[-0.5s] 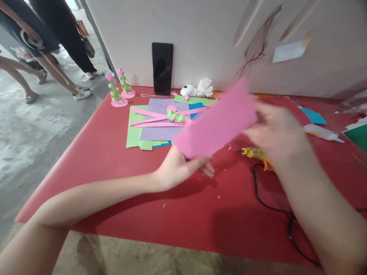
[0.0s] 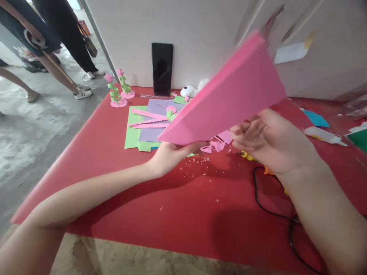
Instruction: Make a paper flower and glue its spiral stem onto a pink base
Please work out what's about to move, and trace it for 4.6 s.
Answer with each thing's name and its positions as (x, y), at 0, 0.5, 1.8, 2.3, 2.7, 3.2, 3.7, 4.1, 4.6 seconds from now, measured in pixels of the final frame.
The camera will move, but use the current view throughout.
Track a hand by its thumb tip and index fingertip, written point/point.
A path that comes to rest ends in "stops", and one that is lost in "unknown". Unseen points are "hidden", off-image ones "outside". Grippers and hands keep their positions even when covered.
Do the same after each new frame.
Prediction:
folded pink paper sheet: (227, 98) (202, 117) (205, 120) (199, 106) (209, 108) (202, 123) (201, 124) (193, 111) (196, 117)
right hand: (241, 106)/(241, 120) (216, 135)/(224, 119) (234, 113)/(244, 116) (205, 139)/(204, 142) (204, 145)/(205, 150) unknown

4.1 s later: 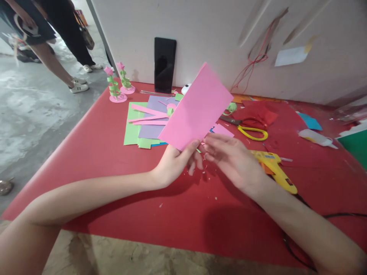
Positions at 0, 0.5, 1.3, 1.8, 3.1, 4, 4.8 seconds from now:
folded pink paper sheet: (196, 108) (199, 115) (215, 126) (208, 169) (216, 111) (204, 102) (210, 109)
left hand: (198, 138)/(200, 155) (200, 144)/(198, 164) (206, 155)/(207, 167) (193, 137)/(199, 136) (204, 145)/(194, 164) (200, 139)/(193, 159) (205, 148)/(194, 168)
right hand: (206, 135)/(205, 137) (199, 144)/(204, 145) (244, 107)/(252, 110) (215, 148)/(209, 146) (217, 129)/(221, 130) (200, 146)/(201, 142) (207, 145)/(213, 149)

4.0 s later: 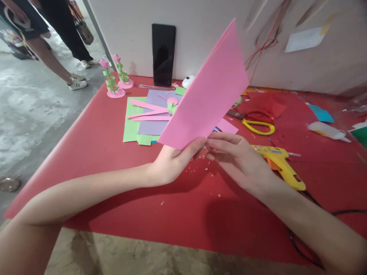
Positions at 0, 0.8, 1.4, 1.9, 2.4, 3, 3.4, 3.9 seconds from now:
folded pink paper sheet: (208, 93) (214, 101) (236, 134) (218, 103) (257, 137) (217, 132) (212, 124) (207, 134)
left hand: (203, 135)/(195, 157) (209, 144)/(197, 165) (215, 166)/(204, 177) (207, 141)/(198, 156) (200, 172)/(223, 125) (200, 114)/(190, 131) (198, 113)/(187, 77) (214, 166)/(222, 118)
right hand: (203, 142)/(204, 138) (211, 141)/(218, 146) (263, 95)/(278, 98) (261, 85)/(240, 101) (289, 80)/(247, 111) (227, 134)/(238, 129) (218, 135)/(212, 123) (211, 148)/(206, 146)

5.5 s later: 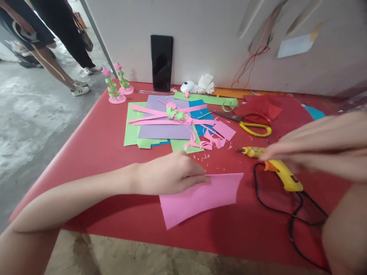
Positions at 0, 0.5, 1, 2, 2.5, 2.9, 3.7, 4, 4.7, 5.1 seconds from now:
folded pink paper sheet: (199, 196) (223, 188) (237, 170) (221, 103) (217, 88) (217, 94) (224, 104) (229, 136) (206, 107) (210, 114)
left hand: (212, 181)/(192, 192) (219, 173)/(189, 179) (209, 158)/(202, 168) (190, 117)/(208, 111) (210, 135)/(203, 132) (208, 137)/(204, 148) (203, 148)/(195, 170) (208, 165)/(200, 189) (202, 147)/(195, 169) (205, 152)/(196, 173)

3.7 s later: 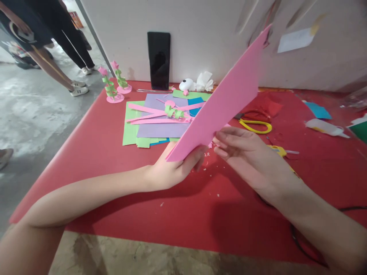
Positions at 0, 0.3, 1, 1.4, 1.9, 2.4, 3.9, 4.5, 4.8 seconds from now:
folded pink paper sheet: (222, 101) (229, 133) (205, 104) (208, 111) (210, 113) (208, 123) (220, 109) (186, 135) (200, 108)
left hand: (202, 146)/(194, 169) (208, 163)/(200, 188) (201, 145)/(195, 167) (204, 150)/(196, 172) (204, 148)/(195, 168) (205, 156)/(193, 176) (209, 153)/(194, 169) (199, 131)/(206, 130) (208, 146)/(202, 157)
right hand: (212, 132)/(214, 133) (262, 87)/(263, 99) (207, 140)/(210, 138) (220, 127)/(225, 123) (221, 117)/(226, 117) (258, 92)/(257, 99) (243, 98)/(242, 108) (205, 142)/(206, 141) (208, 132)/(215, 137)

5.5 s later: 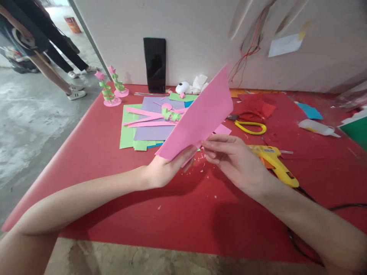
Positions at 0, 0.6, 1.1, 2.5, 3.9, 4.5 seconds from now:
folded pink paper sheet: (198, 118) (194, 119) (185, 114) (178, 113) (218, 161) (192, 115)
left hand: (199, 144)/(186, 169) (200, 150)/(183, 175) (194, 137)/(185, 161) (196, 137)/(179, 159) (197, 156)/(205, 145) (189, 120)/(193, 133)
right hand: (200, 144)/(204, 144) (225, 109)/(231, 112) (196, 146)/(196, 144) (199, 140)/(197, 140) (234, 105)/(222, 122) (209, 122)/(207, 129)

